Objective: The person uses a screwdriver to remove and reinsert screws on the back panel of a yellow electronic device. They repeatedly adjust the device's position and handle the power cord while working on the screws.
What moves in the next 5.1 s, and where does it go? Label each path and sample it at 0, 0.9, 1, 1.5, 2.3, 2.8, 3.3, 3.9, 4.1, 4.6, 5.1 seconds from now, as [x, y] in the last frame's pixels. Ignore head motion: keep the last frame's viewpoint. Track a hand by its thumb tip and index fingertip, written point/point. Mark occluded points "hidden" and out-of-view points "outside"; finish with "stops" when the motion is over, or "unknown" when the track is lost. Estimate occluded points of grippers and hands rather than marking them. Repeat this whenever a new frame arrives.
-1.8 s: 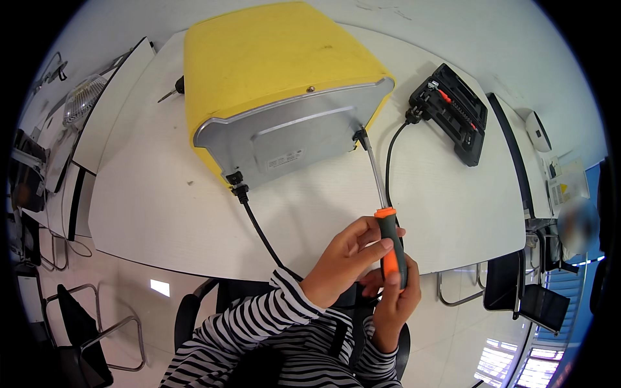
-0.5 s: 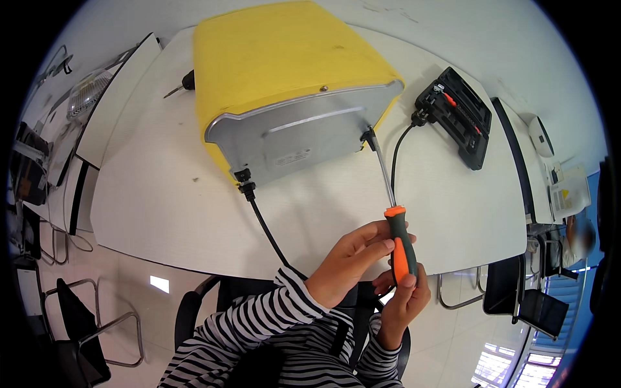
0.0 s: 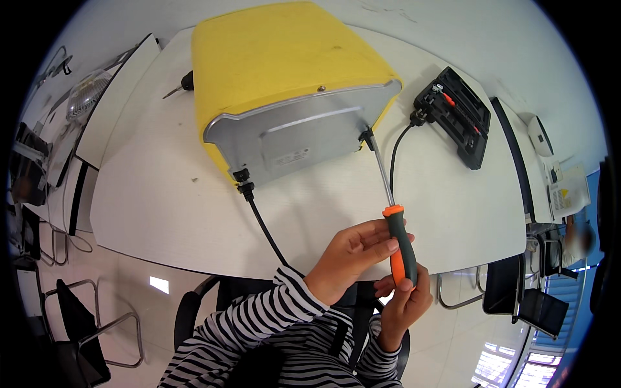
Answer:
orange and dark green screwdriver: [393, 213] [391, 209] [395, 206] [393, 206] [398, 204] [394, 205] [394, 203] [388, 204] [391, 203] stops
black power cord: [275, 246] [275, 246] [275, 246] [275, 246] [275, 246] [275, 246] [275, 246] [275, 246] [275, 246] [275, 246] [288, 258]
left hand: [398, 242]/[403, 225] [397, 234]/[400, 222] [399, 234]/[404, 224] [398, 237]/[400, 220] [403, 243]/[405, 220] [398, 243]/[401, 221] [402, 242]/[399, 216] [398, 240]/[397, 225] [399, 242]/[399, 227] [377, 301]/[380, 258] [351, 317]/[325, 319]
right hand: [382, 279]/[403, 261] [384, 267]/[403, 253] [401, 263]/[397, 251] [397, 262]/[416, 250] [416, 261]/[402, 249] [408, 255]/[401, 249] [397, 257]/[415, 245] [388, 261]/[405, 250] [416, 263]/[394, 254] [389, 254]/[419, 238] [397, 252]/[401, 239]

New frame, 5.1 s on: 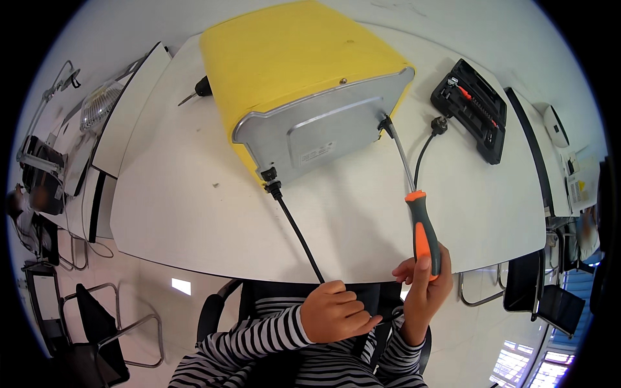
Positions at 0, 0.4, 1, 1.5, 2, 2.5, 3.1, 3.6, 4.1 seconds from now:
orange and dark green screwdriver: [415, 199] [414, 200] [421, 234] [404, 242] [408, 241] [404, 240] [406, 238] [406, 236] [408, 234]
yellow device with silver back panel: [310, 83] [313, 87] [299, 108] stops
black power cord: [312, 262] [296, 272] [249, 277] [267, 270] stops
left hand: [374, 318]/[348, 321] [337, 337]/[313, 339] [268, 351]/[262, 346] [365, 326]/[377, 280] [415, 286]/[418, 261] [414, 271]/[417, 250] [413, 269]/[413, 245] stops
right hand: [420, 253]/[424, 239] [409, 252]/[436, 232] [431, 290]/[446, 264] [420, 296]/[419, 270] [411, 293]/[434, 272] [400, 290]/[422, 274] [409, 290]/[427, 269] [429, 290]/[418, 266] [432, 288]/[409, 275]

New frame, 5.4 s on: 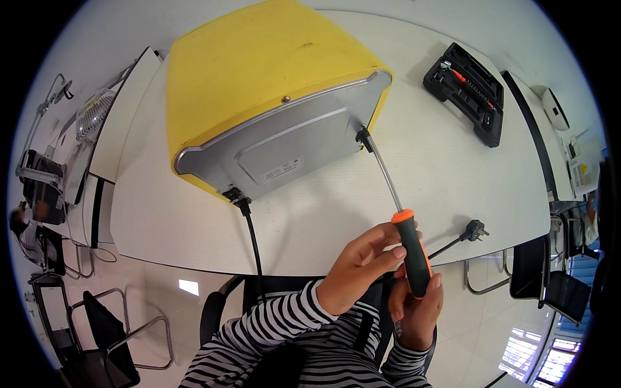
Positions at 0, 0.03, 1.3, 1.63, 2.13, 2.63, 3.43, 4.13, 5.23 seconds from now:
orange and dark green screwdriver: [403, 217] [401, 218] [397, 218] [394, 219] [397, 215] [402, 210] [390, 213] [392, 212] [465, 92]
yellow device with silver back panel: [277, 95] [277, 95] [277, 95] [277, 95] [277, 95] [277, 95] [277, 95] [277, 95] [254, 89]
left hand: [405, 248]/[412, 226] [405, 248]/[413, 226] [402, 239]/[409, 220] [402, 242]/[402, 226] [398, 240]/[406, 221] [403, 236]/[404, 213] [392, 229]/[405, 218] [396, 236]/[396, 217] [262, 227]/[205, 183]
right hand: [441, 274]/[398, 272] [445, 273]/[394, 275] [426, 266]/[403, 249] [395, 279]/[419, 251] [437, 269]/[396, 255] [446, 261]/[409, 248] [424, 258]/[395, 246] [406, 272]/[395, 253] [447, 129]/[435, 126]

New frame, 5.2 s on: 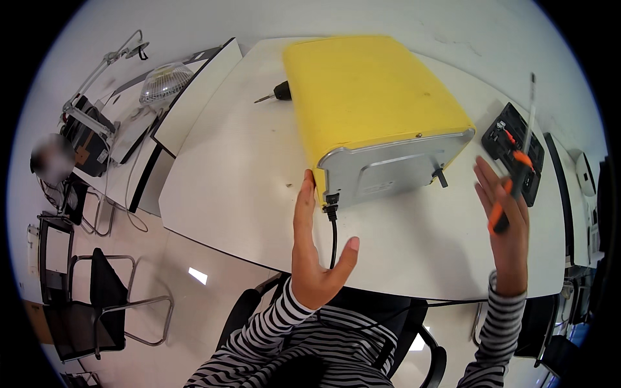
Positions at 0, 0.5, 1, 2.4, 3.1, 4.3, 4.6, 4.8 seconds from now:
orange and dark green screwdriver: [522, 161] [501, 157] [514, 210] [361, 316] stops
yellow device with silver back panel: [380, 118] [383, 121] [394, 141] stops
small metal screw: [289, 185] [289, 185] [289, 185] [347, 250] stops
left hand: [351, 237]/[312, 184] [342, 233]/[311, 178] [316, 211]/[315, 182] [334, 254]/[353, 233] [338, 255]/[345, 235] stops
right hand: [504, 187]/[496, 183] [480, 184]/[477, 182] [489, 231]/[485, 228] [353, 343]/[359, 330] stops

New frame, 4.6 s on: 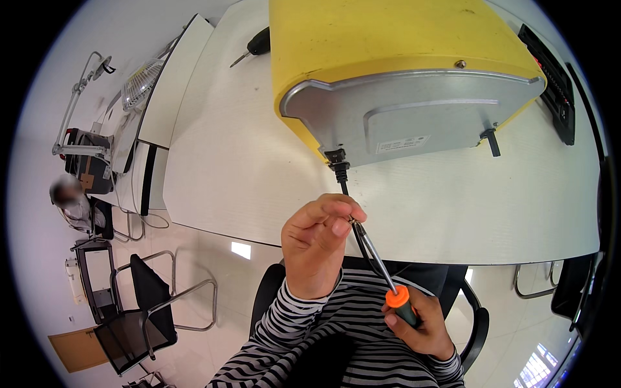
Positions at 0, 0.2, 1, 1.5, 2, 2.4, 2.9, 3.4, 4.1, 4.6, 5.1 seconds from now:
orange and dark green screwdriver: [393, 288] [395, 287] [419, 272] [402, 274] [393, 283] [372, 285] [367, 257] [363, 252] [362, 250] [365, 258] [356, 257]
small metal screw: [352, 220] [355, 220] [363, 226] [337, 227] [332, 229] [317, 223] [333, 153] [331, 148] stops
left hand: [339, 226]/[347, 206] [345, 226]/[350, 208] [366, 219]/[374, 199] [335, 224]/[346, 211] [332, 231]/[338, 217] [312, 230]/[312, 210] [328, 241]/[328, 198] [338, 247]/[341, 211] [339, 248]/[341, 207] [348, 282]/[375, 249] [356, 289]/[376, 278]
right hand: [383, 319]/[390, 301] [384, 318]/[392, 302] [406, 302]/[406, 297] [393, 305]/[396, 299] [384, 309]/[393, 299] [369, 313]/[379, 300] [366, 299]/[359, 295] [362, 292]/[354, 293] [361, 289]/[351, 289] [384, 287]/[363, 313] [358, 332]/[360, 293]

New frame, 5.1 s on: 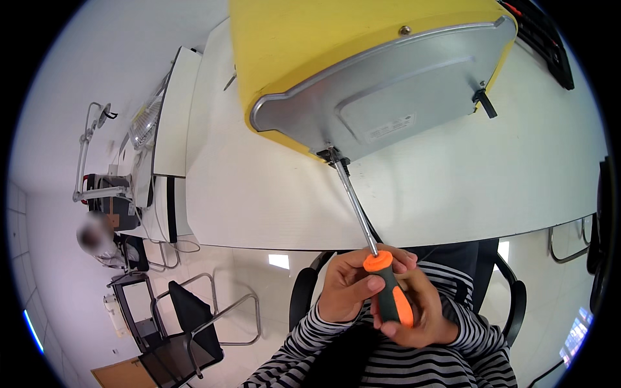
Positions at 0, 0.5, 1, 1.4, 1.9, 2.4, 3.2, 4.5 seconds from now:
left hand: [377, 281]/[397, 267] [373, 281]/[406, 259] [396, 277]/[407, 246] [390, 283]/[407, 255] [382, 276]/[406, 254] [393, 271]/[401, 250] [382, 278]/[395, 254] [388, 287]/[400, 259]
right hand: [386, 325]/[384, 284] [407, 323]/[376, 287] [392, 328]/[413, 276] [426, 303]/[387, 285] [412, 315]/[383, 292] [396, 317]/[408, 267] [407, 320]/[383, 290] [393, 335]/[403, 282]

